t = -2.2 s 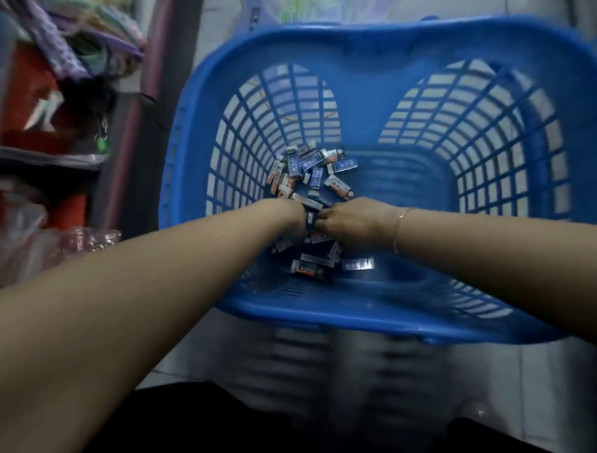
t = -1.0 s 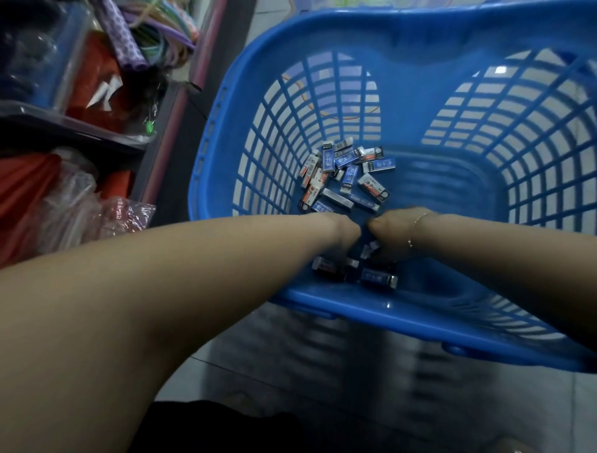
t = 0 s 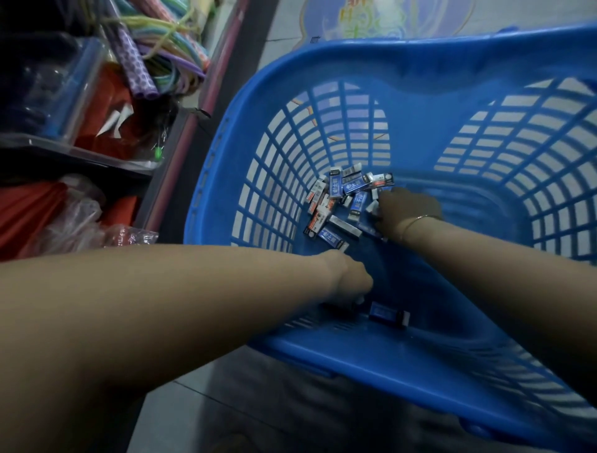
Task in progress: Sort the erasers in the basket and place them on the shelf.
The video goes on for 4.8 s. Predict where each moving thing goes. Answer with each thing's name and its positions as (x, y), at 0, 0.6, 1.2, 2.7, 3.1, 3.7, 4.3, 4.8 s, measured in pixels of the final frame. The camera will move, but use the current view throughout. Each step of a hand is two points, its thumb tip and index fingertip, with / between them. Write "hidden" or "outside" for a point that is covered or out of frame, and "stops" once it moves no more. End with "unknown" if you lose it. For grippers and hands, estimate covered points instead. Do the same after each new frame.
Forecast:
bunch of white, red and black erasers: (359, 299) (349, 247) (340, 198) hidden hidden hidden hidden hidden
bunch of white, red and black erasers: (380, 197) (380, 185) (412, 186) hidden hidden hidden hidden hidden
left hand: (359, 296)/(353, 287) (314, 204)/(313, 199) (350, 219)/(333, 183) unknown
right hand: (378, 216)/(382, 201) (383, 189)/(385, 170) (386, 205)/(411, 201) unknown

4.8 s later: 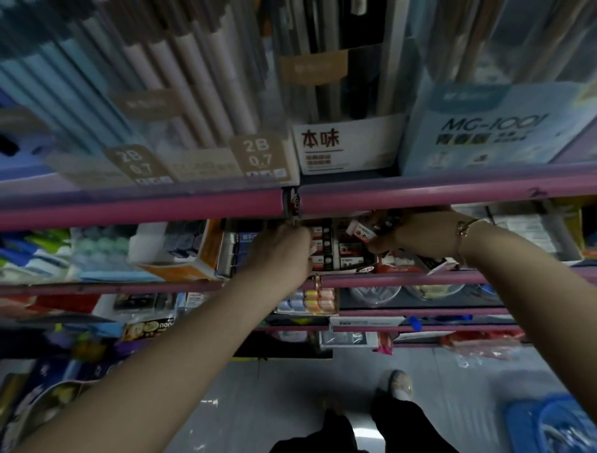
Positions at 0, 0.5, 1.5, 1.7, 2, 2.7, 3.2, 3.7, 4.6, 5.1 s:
bunch of white, red and black erasers: (315, 248) (306, 245) (335, 222) (340, 227) (333, 246) (316, 250) (317, 238) (332, 245) (340, 226) (326, 232)
bunch of white, red and black erasers: (378, 234) (381, 230) (403, 264) (405, 253) (407, 241) (366, 244) (373, 234) (386, 230) (393, 232) (388, 234)
left hand: (310, 249)/(308, 244) (323, 242)/(325, 241) (351, 228)/(339, 222) (353, 238)/(345, 223) (350, 204)/(340, 221) (350, 238)/(349, 244) (331, 233)/(325, 218) (353, 260)/(350, 242) (353, 231)/(345, 216) (343, 233)/(337, 232)
right hand: (363, 244)/(371, 248) (366, 248)/(364, 242) (384, 268)/(373, 259) (383, 260)/(394, 245) (375, 256)/(377, 243) (344, 218)/(352, 205) (347, 238)/(359, 245) (359, 234)/(372, 221) (372, 244)/(378, 242) (361, 246)/(369, 245)

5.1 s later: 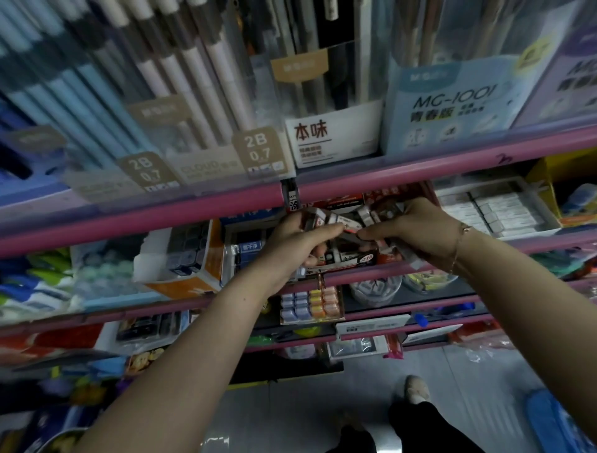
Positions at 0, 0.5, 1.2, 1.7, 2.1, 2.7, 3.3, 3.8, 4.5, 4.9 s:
bunch of white, red and black erasers: (323, 229) (324, 236) (338, 237) (344, 233) (345, 239) (350, 237) (329, 237) (326, 221) (316, 245) (312, 245)
bunch of white, red and black erasers: (381, 222) (396, 210) (407, 214) (383, 235) (376, 277) (375, 274) (372, 271) (378, 249) (349, 233) (340, 234)
left hand: (339, 227)/(333, 227) (349, 252)/(338, 231) (350, 252)/(340, 232) (356, 250)/(352, 222) (357, 251)/(355, 228) (358, 251)/(357, 219) (344, 251)/(334, 215) (348, 226)/(338, 218) (321, 251)/(324, 238) (320, 255)/(321, 237)
right hand: (357, 236)/(365, 235) (373, 220)/(378, 212) (378, 221)/(386, 209) (371, 253)/(372, 239) (380, 287)/(361, 255) (375, 286)/(361, 261) (370, 285)/(360, 259) (371, 265)/(366, 241) (341, 246)/(339, 230) (337, 249)/(335, 232)

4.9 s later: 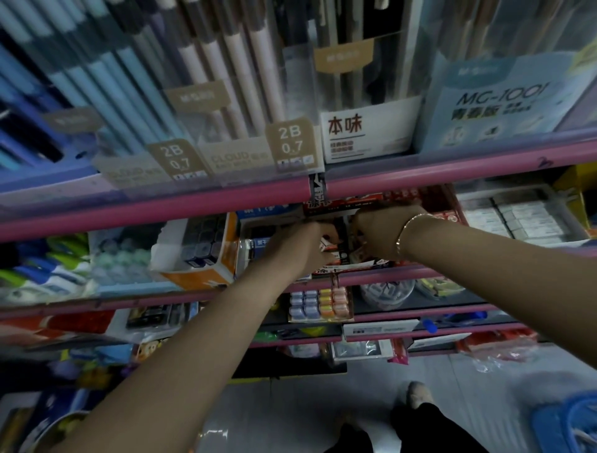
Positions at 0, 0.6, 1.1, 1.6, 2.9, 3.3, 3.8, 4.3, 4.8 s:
bunch of white, red and black erasers: (327, 244) (325, 246) (331, 240) (338, 229) (329, 246) (342, 230) (344, 217) (328, 245) (328, 245)
bunch of white, red and black erasers: (357, 234) (361, 238) (377, 247) (379, 218) (370, 229) (373, 236) (367, 219) (366, 240) (366, 240)
left hand: (336, 254)/(338, 236) (336, 256)/(336, 237) (332, 220)/(335, 211) (337, 221)/(331, 218) (339, 204)/(338, 223) (336, 222)/(341, 226) (351, 214)/(351, 222) (325, 230)/(317, 210) (324, 229)/(316, 215)
right hand: (354, 249)/(352, 232) (366, 244)/(358, 240) (340, 251)/(343, 245) (351, 239)/(357, 218) (353, 199)/(346, 197) (372, 215)/(362, 213) (351, 224)/(354, 212) (377, 214)/(354, 196) (367, 219)/(353, 199)

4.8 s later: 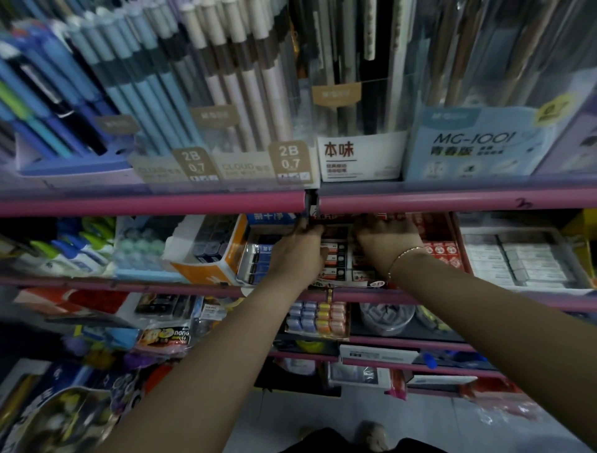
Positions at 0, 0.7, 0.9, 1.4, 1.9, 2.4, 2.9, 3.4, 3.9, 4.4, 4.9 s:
left hand: (326, 244)/(321, 229) (313, 248)/(319, 249) (316, 243)/(314, 240) (300, 234)/(307, 231) (310, 219)/(320, 210) (334, 249)/(335, 244) (325, 262)/(322, 246) (488, 296)/(494, 296) outside outside outside
right hand: (368, 239)/(358, 218) (331, 256)/(331, 248) (339, 259)/(341, 246) (332, 250)/(338, 236) (318, 251)/(314, 236) (352, 264)/(350, 247) (346, 255)/(346, 241) (560, 303)/(543, 282) outside outside outside

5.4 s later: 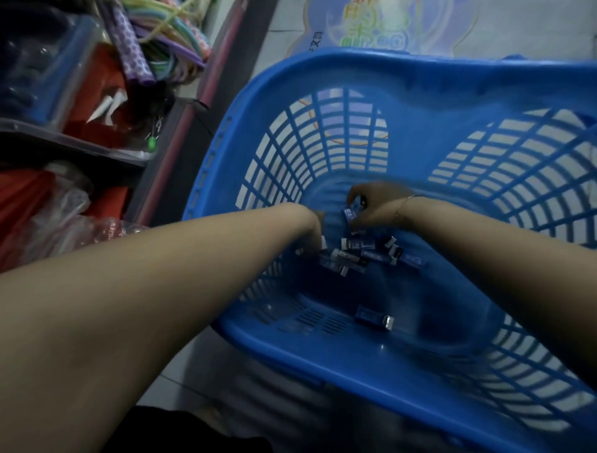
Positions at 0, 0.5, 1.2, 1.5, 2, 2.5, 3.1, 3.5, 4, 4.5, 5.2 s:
small bunch of white, red and black erasers: (320, 243) (322, 223) (327, 162) hidden hidden hidden hidden hidden hidden hidden hidden
small bunch of white, red and black erasers: (359, 202) (348, 221) (563, 107) hidden hidden hidden hidden hidden hidden hidden hidden
left hand: (311, 251)/(314, 232) (339, 221)/(332, 229) (345, 131)/(351, 156) unknown
right hand: (349, 223)/(350, 207) (341, 247)/(347, 230) (526, 115)/(481, 119) unknown

